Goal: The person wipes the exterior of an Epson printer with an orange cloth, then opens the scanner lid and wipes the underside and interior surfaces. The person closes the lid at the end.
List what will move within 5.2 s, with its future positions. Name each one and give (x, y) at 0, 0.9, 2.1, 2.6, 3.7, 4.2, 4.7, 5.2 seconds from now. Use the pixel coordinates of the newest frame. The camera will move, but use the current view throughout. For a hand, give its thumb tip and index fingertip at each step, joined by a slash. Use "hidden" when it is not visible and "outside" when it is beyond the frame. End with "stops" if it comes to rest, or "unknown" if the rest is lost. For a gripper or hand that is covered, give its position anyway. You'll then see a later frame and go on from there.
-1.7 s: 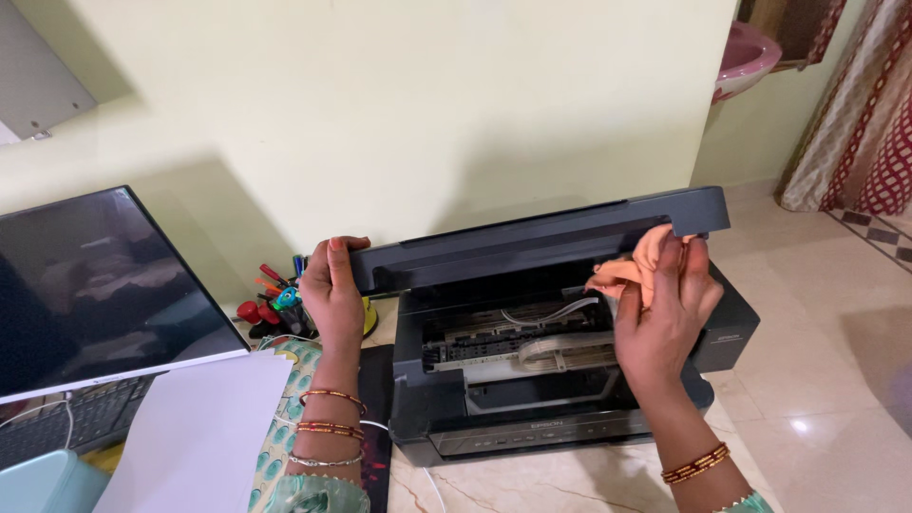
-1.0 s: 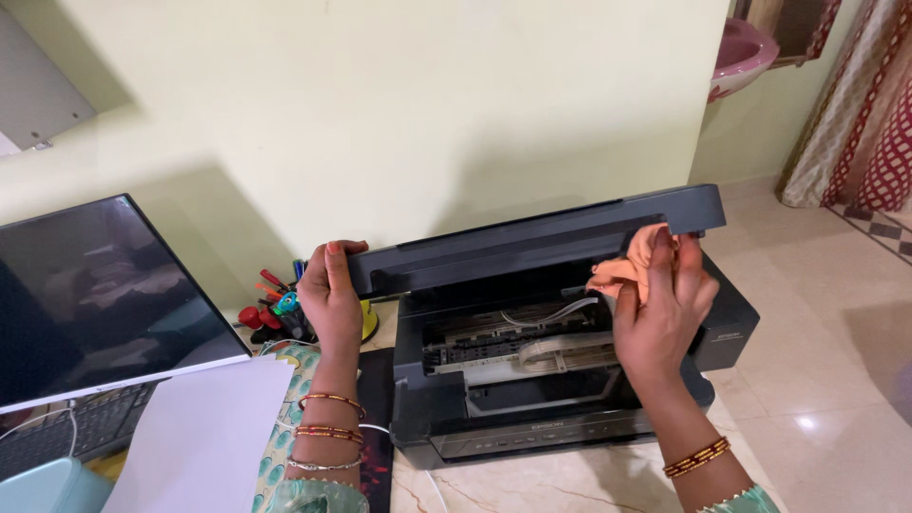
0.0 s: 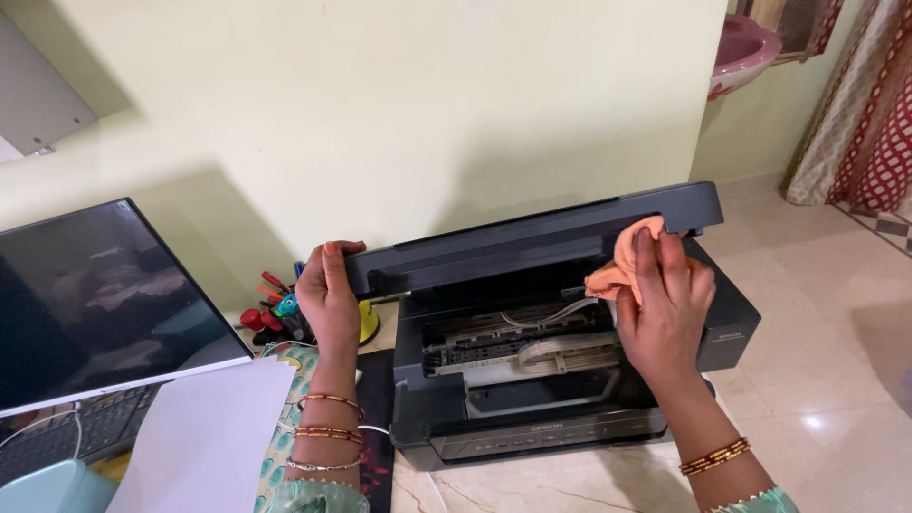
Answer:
orange cloth: (624, 261) (588, 272) (567, 280) (577, 274) (394, 298) (450, 292) (598, 271) (599, 273)
black printer scanner lid: (534, 239) (534, 240) (537, 244) (537, 243) (542, 243) (543, 242) (533, 248) (522, 256)
left hand: (330, 245)/(357, 252) (330, 245)/(358, 251) (333, 243)/(359, 252) (334, 245)/(357, 252) (334, 245)/(357, 252) (333, 244)/(358, 251) (334, 254)/(346, 252) (343, 307)/(315, 273)
right hand: (629, 288)/(644, 236) (585, 304)/(606, 249) (566, 313)/(576, 255) (562, 288)/(586, 250) (396, 331)/(390, 288) (457, 312)/(456, 274) (599, 279)/(618, 247) (598, 274)/(618, 251)

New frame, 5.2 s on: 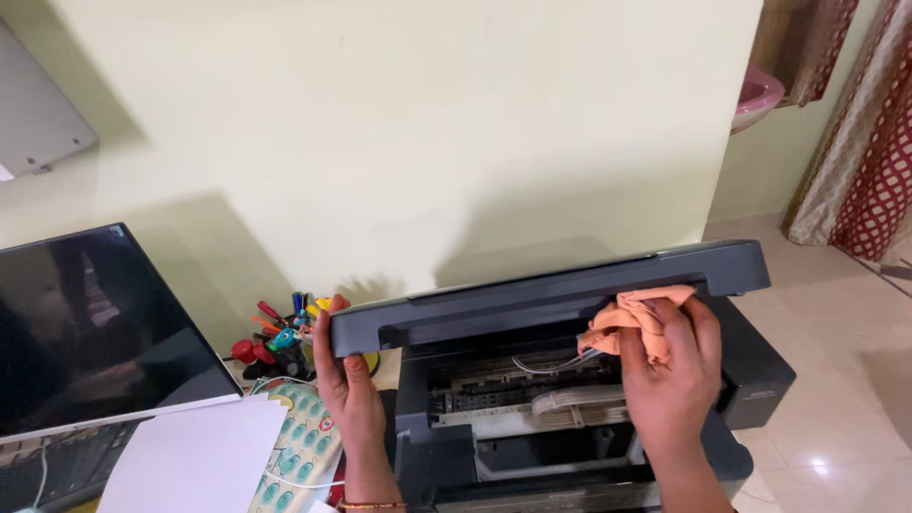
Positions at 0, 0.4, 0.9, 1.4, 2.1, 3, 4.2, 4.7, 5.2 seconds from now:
orange cloth: (634, 322) (624, 320) (452, 344) (436, 335) (452, 348) (479, 347) (486, 343) (629, 309) (569, 322)
left hand: (355, 352)/(324, 312) (352, 349)/(321, 312) (367, 338)/(331, 305) (367, 336)/(332, 302) (361, 336)/(326, 303) (362, 335)/(329, 302) (357, 347)/(319, 310) (353, 346)/(318, 311) (348, 347)/(315, 314)
right hand: (632, 322)/(657, 299) (608, 323)/(673, 299) (462, 365)/(460, 324) (466, 377)/(423, 338) (483, 382)/(442, 334) (498, 378)/(479, 321) (515, 368)/(497, 311) (647, 319)/(684, 267) (579, 341)/(625, 281)

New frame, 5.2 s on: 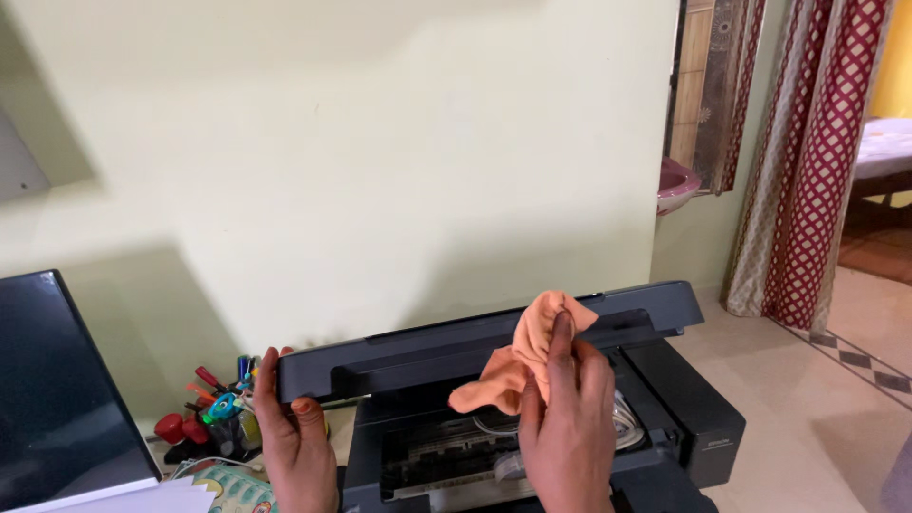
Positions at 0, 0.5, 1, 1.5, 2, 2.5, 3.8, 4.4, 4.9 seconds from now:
orange cloth: (524, 355) (504, 355) (378, 389) (390, 391) (380, 398) (382, 403) (366, 455) (387, 416) (431, 409)
black printer scanner lid: (490, 342) (515, 333) (530, 326) (529, 327) (527, 328) (522, 328) stops
left hand: (301, 389)/(268, 356) (326, 381)/(288, 345) (339, 381)/(299, 341) stops
right hand: (534, 375)/(572, 313) (508, 384)/(534, 319) (403, 430)/(383, 359) (417, 424)/(376, 354) (403, 429)/(367, 358) (403, 442)/(373, 374) (397, 454)/(349, 406) (421, 451)/(391, 384) (457, 431)/(437, 366)

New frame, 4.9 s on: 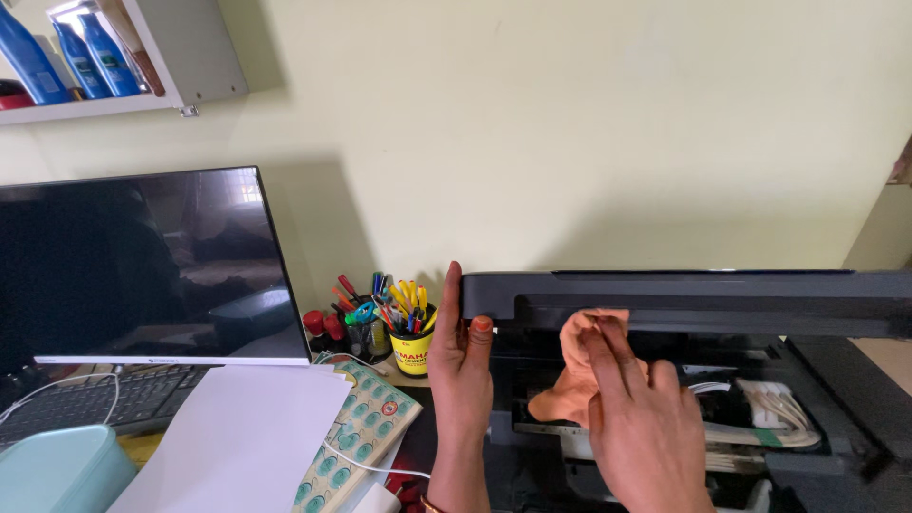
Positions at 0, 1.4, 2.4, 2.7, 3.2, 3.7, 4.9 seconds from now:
orange cloth: (576, 366) (555, 364) (530, 351) (569, 350) (639, 350) (721, 356) (842, 392)
black printer scanner lid: (704, 302) (707, 304) (707, 306) (707, 304) (692, 299) (701, 297) (685, 300)
right hand: (600, 395)/(591, 325) (584, 405)/(566, 323) (568, 382)/(541, 311) (601, 384)/(591, 315) (671, 381)/(671, 317) (762, 383)/(762, 316) (892, 374)/outside

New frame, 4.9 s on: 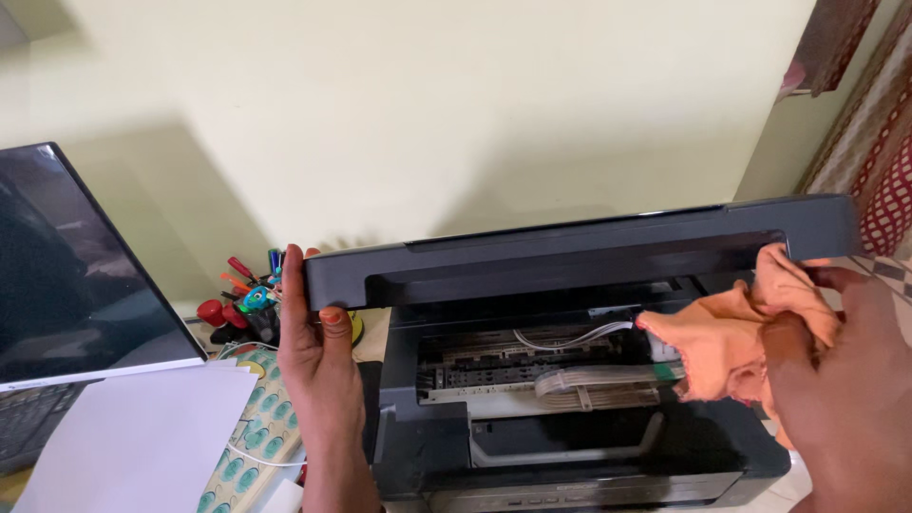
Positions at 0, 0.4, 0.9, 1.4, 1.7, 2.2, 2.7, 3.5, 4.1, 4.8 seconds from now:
orange cloth: (734, 331) (695, 314) (608, 332) (717, 333) (680, 321) (657, 331) (674, 316) (532, 291) (575, 306) (525, 332)
black printer scanner lid: (577, 254) (575, 253) (577, 258) (572, 262) (571, 259) (567, 257) (570, 256) (584, 269) (594, 280) (590, 278)
left hand: (337, 296)/(288, 255) (328, 298)/(280, 252) (345, 297)/(297, 255) (347, 297)/(302, 256) (345, 296)/(304, 259) (347, 295)/(305, 260) (349, 295)/(304, 258) (464, 302)/(484, 255) (466, 290)/(510, 244) (472, 290)/(507, 245)
right hand: (778, 307)/(821, 269) (735, 312)/(776, 259) (642, 337)/(662, 273) (749, 322)/(763, 269) (713, 324)/(731, 273) (699, 333)/(697, 290) (704, 322)/(720, 275) (562, 320)/(546, 260) (587, 318)/(581, 284) (549, 319)/(537, 277)

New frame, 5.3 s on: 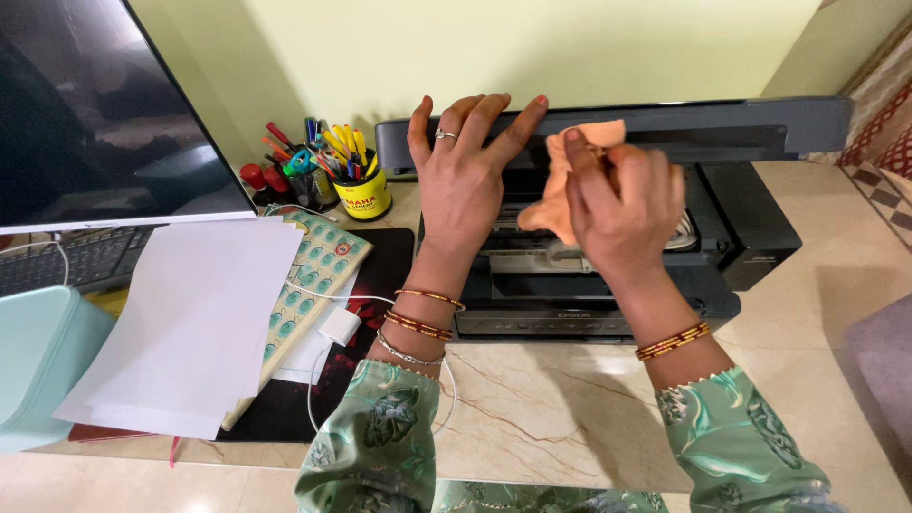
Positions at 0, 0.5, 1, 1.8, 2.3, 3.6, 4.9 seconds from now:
orange cloth: (564, 181) (557, 179) (671, 181) (566, 191) (553, 174) (694, 186) (484, 201)
right hand: (574, 162)/(568, 129) (567, 165)/(563, 131) (697, 168)/(709, 128) (591, 171)/(597, 128) (570, 160)/(584, 111) (749, 157)/(754, 164) (501, 189)/(513, 164)

